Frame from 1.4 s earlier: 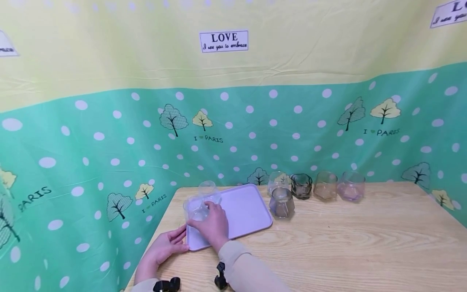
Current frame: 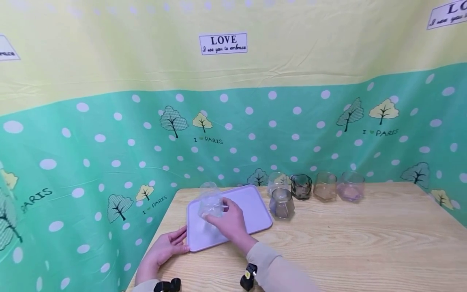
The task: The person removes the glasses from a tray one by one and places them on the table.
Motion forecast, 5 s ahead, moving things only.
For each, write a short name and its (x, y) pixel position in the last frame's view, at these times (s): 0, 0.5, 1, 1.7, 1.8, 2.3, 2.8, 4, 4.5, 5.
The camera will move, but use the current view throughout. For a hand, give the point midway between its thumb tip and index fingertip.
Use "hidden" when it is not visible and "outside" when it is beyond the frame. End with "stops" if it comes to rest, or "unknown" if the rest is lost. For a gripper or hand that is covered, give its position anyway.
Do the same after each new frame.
clear faceted glass: (212, 208) (235, 198) (258, 197) (303, 202) (309, 202) (314, 207) (316, 207) (310, 205) stops
right hand: (210, 209) (236, 202) (259, 201) (305, 205) (310, 206) (317, 210) (320, 210) (314, 208) stops

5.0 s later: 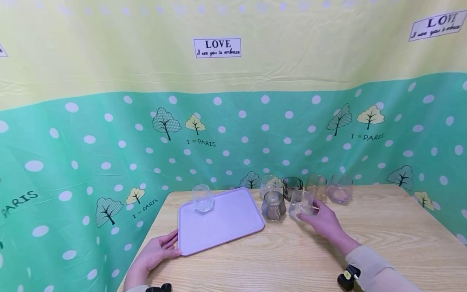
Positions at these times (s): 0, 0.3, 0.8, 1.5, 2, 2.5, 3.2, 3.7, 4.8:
right hand: (304, 208) (304, 208) (306, 204) (302, 198) (255, 208) (220, 214) (208, 199) (203, 195) (202, 198)

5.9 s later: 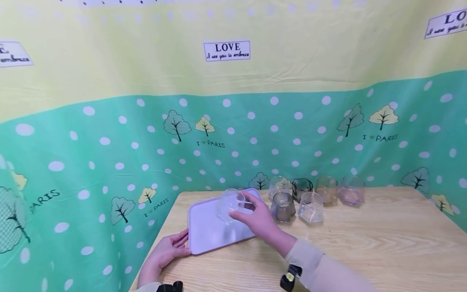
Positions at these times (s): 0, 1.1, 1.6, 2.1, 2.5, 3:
clear rounded glass: (231, 207) (306, 217) (338, 218) (352, 210) (352, 210) hidden
right hand: (233, 203) (309, 215) (342, 216) (361, 206) (359, 206) unknown

